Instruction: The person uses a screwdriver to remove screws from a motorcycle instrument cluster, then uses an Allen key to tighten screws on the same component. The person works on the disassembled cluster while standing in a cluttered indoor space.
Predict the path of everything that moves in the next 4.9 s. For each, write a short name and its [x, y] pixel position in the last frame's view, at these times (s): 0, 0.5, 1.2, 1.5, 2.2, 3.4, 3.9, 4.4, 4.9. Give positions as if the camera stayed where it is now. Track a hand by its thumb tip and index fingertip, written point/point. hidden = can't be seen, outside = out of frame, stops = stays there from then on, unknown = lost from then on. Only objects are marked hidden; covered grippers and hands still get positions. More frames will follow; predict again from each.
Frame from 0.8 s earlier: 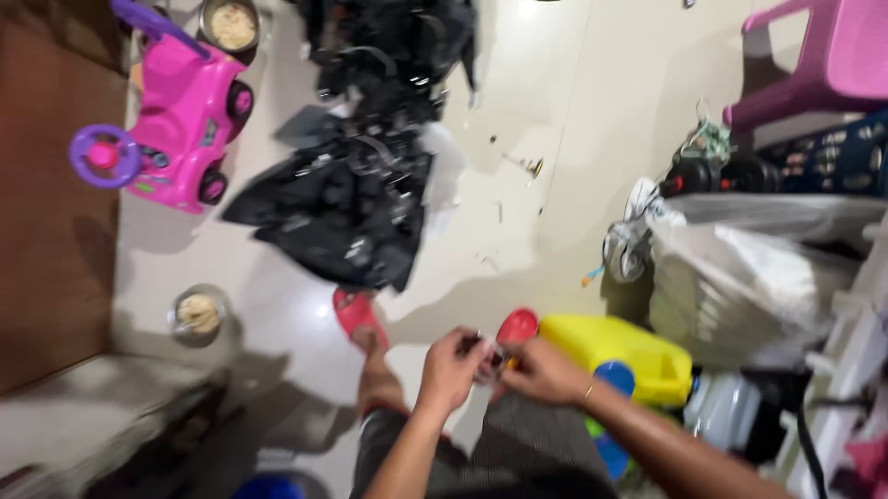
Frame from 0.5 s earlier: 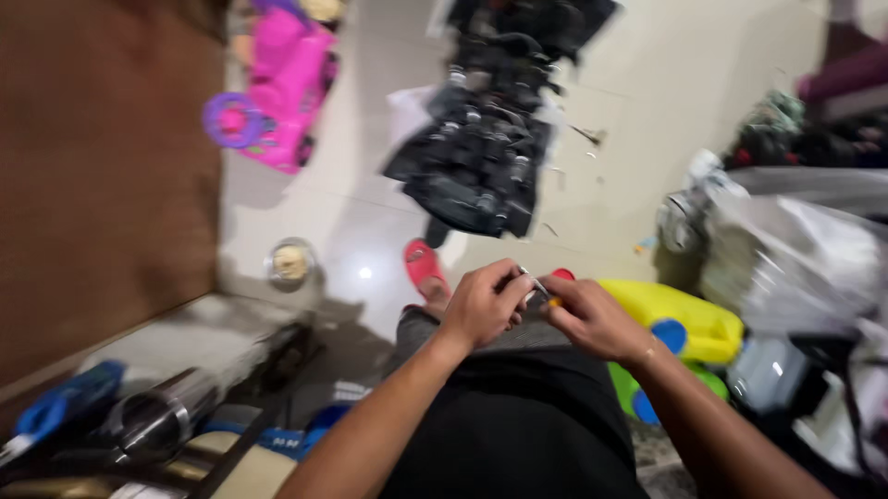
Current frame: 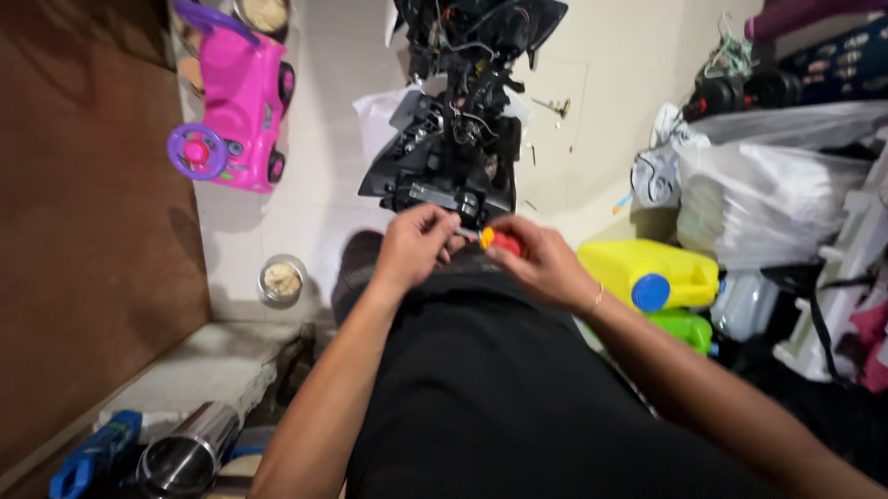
red and yellow screwdriver: [490, 238] [472, 129] [464, 109] [542, 143] [558, 123] [559, 123] [571, 118] [570, 122] [567, 129]
black motorcycle cluster assembly with white fairing: [447, 164] [474, 185] [483, 165] [495, 149] [495, 124] [507, 130] [515, 135] [507, 122] [505, 126]
left hand: [457, 214]/[456, 227] [454, 149]/[430, 107] [440, 91]/[451, 96] [438, 82]/[455, 97] [452, 51]/[466, 80] [463, 54]/[455, 91] [460, 73]/[465, 102] [471, 105]/[456, 61] [489, 130]/[473, 64]
right hand: [493, 249]/[494, 231] [476, 138]/[479, 121] [460, 115]/[472, 106] [535, 147]/[543, 139] [559, 126]/[556, 124] [563, 122]/[557, 124] [575, 119]/[571, 121] [572, 127]/[568, 125] [568, 132]/[564, 132]

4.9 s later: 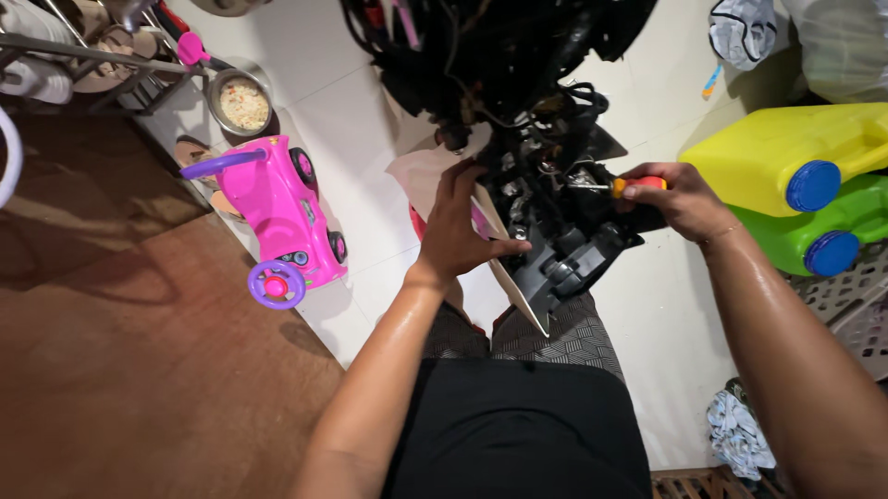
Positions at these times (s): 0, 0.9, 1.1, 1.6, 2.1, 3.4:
red and yellow screwdriver: [620, 186] [525, 215] stops
black motorcycle cluster assembly with white fairing: [544, 222] [544, 248] [543, 250] [542, 255] [541, 255] [531, 255]
left hand: [530, 249]/[482, 167] [509, 257]/[485, 188] [504, 256]/[480, 190] [502, 263]/[480, 200] [499, 264]/[478, 201] [492, 269]/[472, 206]
right hand: [625, 193]/[616, 187] [522, 224]/[532, 216] [519, 223]/[530, 218] [518, 225]/[532, 219] [512, 231]/[526, 221] [522, 215]/[534, 231]

